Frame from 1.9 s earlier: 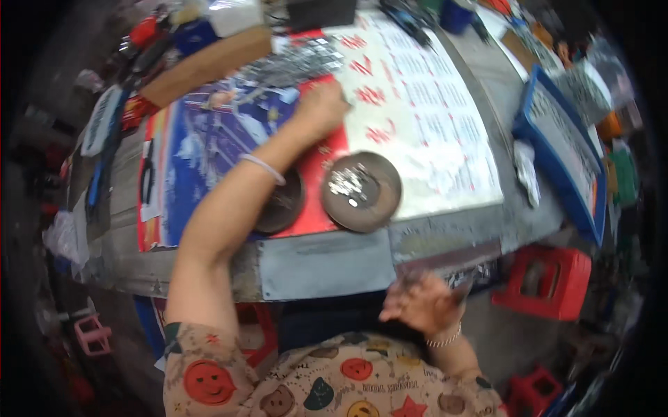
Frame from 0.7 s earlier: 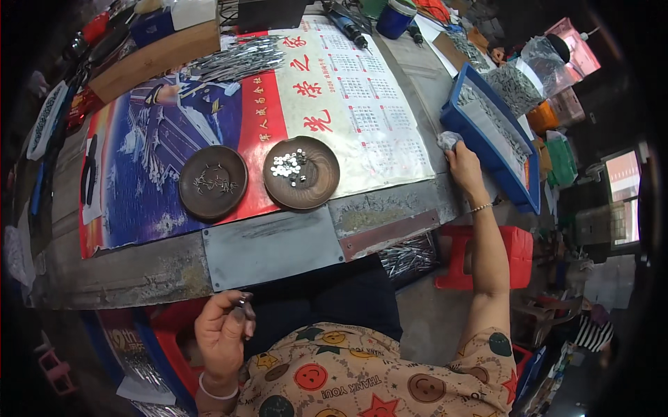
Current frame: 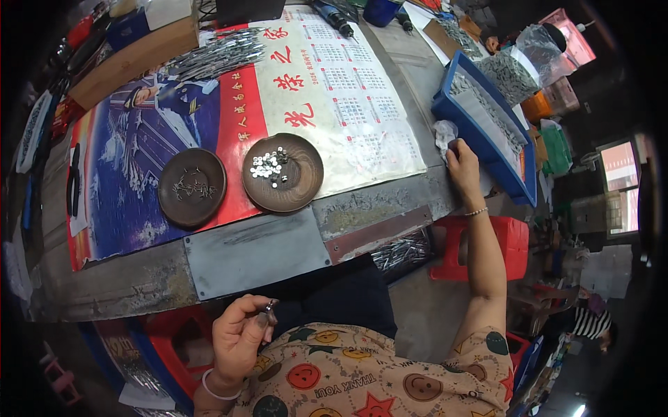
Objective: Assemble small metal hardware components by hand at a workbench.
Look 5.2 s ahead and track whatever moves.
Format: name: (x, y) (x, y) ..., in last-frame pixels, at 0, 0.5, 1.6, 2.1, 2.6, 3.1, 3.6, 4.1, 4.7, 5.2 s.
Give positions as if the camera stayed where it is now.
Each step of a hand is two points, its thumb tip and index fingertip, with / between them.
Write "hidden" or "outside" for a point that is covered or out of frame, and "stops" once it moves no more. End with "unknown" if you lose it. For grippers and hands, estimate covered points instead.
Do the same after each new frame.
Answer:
slender metal handle piece: (268, 310) (267, 308) (290, 316) (280, 317) (266, 318) (231, 320) (228, 316) (253, 311) (244, 312) (270, 324)
crumpled white tissue: (445, 136) (450, 141) (451, 143) (451, 154) stops
left hand: (262, 317)/(269, 301) (262, 317)/(268, 301) (279, 325)/(290, 307) (275, 330)/(278, 308) (257, 326)/(269, 308) (228, 327)/(236, 311) (224, 324)/(229, 308) (246, 319)/(257, 303) (240, 321)/(248, 305) (262, 329)/(265, 318)
right hand: (445, 152)/(450, 145) (449, 152)/(460, 149) (448, 148)/(451, 148) (484, 215)/(434, 219) (258, 229)/(253, 213) (215, 214)/(218, 208) (217, 218)/(215, 213) (214, 195)/(213, 186) (203, 172)/(199, 164) (273, 295)/(271, 285)

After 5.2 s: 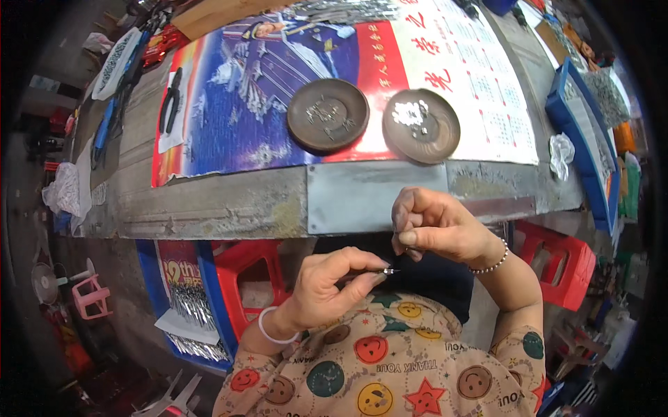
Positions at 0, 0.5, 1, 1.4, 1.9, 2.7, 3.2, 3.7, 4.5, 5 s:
slender metal handle piece: (384, 271) (415, 277) (409, 276) (396, 268) (382, 259) hidden hidden hidden (275, 230) (293, 219)
tiny metal pin: (398, 238) (409, 264) (401, 262) hidden hidden hidden hidden hidden hidden hidden
left hand: (374, 275)/(382, 263) (404, 281)/(403, 273) (401, 280)/(397, 270) (382, 273)/(385, 260) (372, 262)/(382, 248) outside outside unknown
right hand: (405, 239)/(404, 228) (416, 261)/(408, 251) (407, 262)/(400, 253) (404, 291)/(396, 279) (427, 246)/(427, 228) (502, 173)/(484, 220) (514, 194)/(493, 229) (509, 197)/(485, 233) (506, 199)/(482, 232) (502, 197)/(478, 228)

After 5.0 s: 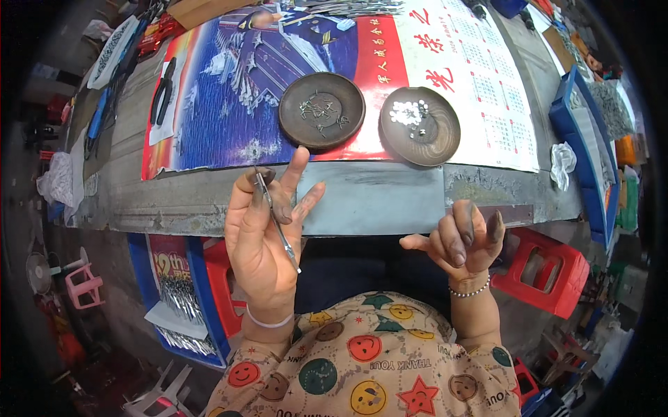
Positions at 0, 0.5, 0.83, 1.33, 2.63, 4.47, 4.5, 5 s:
slender metal handle piece: (278, 223) (259, 330) (253, 397) hidden (354, 232) (376, 239) (375, 239) (391, 238)
left hand: (253, 192)/(265, 169) (237, 357)/(221, 358) outside unknown
right hand: (501, 207)/(474, 238) (498, 210)/(472, 243) (497, 213)/(470, 245) (498, 212)/(467, 242) (437, 157)/(431, 149) (418, 173)/(415, 161) (420, 173)/(417, 162) (403, 253)/(406, 243)

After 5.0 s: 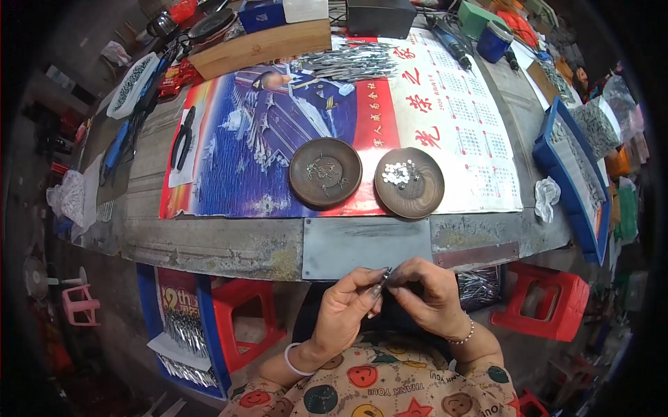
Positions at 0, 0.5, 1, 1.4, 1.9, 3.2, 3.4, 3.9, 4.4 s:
slender metal handle piece: (383, 280) (392, 288) (394, 289) (404, 305) (394, 303) (386, 311) (389, 314) (352, 259) (394, 231)
small silver roller: (388, 274) (398, 284) (399, 285) (407, 303) (396, 302) (389, 310) (392, 312) (359, 257) hidden
left hand: (375, 292)/(385, 272) (383, 302)/(394, 279) (385, 302)/(396, 279) (392, 316)/(408, 299) (385, 313)/(392, 300) (379, 329)/(381, 312) (378, 328)/(384, 314) (344, 268)/(356, 255) (384, 241)/(397, 230)
right hand: (394, 293)/(395, 284) (402, 297)/(403, 292) (402, 295)/(404, 290) (405, 312)/(420, 301) (391, 304)/(399, 297) (385, 308)/(430, 259) (391, 306)/(436, 269) (453, 262)/(458, 259) (438, 264)/(445, 259)

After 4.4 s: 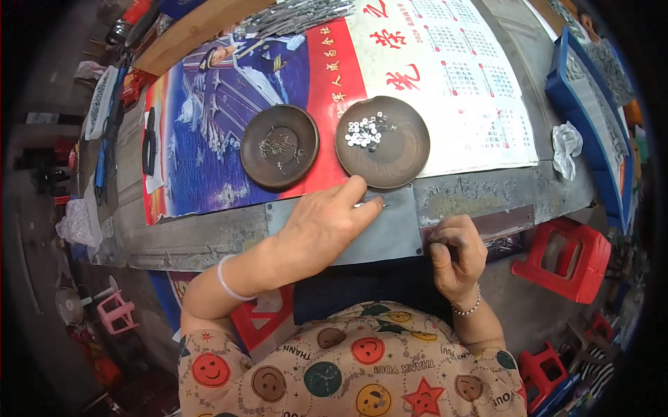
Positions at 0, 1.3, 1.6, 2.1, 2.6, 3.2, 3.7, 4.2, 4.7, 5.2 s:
slender metal handle piece: (371, 204) (359, 287) (358, 289) (359, 295) (354, 292) (348, 286) (358, 289) (361, 291) (344, 285) (346, 294)
left hand: (360, 218)/(375, 203) (348, 307)/(354, 280) (352, 310)/(353, 286) (350, 313)/(349, 291) (348, 307)/(346, 285) (346, 304)/(344, 276) (355, 309)/(355, 279) (354, 308)/(355, 282) (338, 302)/(340, 277) (346, 309)/(345, 281)
right hand: (428, 243)/(438, 236) (349, 291)/(359, 284) (351, 297)/(361, 294) (357, 292)/(360, 291) (349, 295)/(354, 291) (347, 295)/(355, 288) (362, 290)/(361, 286) (354, 295)/(362, 291) (344, 295)/(350, 287) (351, 292)/(351, 288)

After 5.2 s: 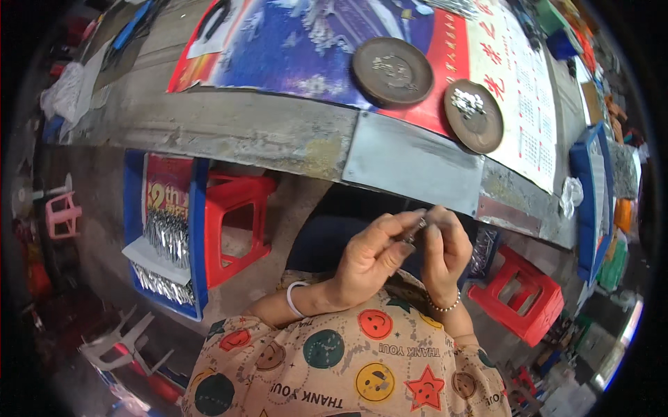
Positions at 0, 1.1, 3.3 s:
slender metal handle piece: (414, 229) (385, 225) hidden
left hand: (404, 247)/(415, 216) (378, 243)/(384, 210) (234, 198)/(236, 183)
right hand: (427, 226)/(424, 223) (381, 234)/(387, 229) (332, 222)/(333, 223)

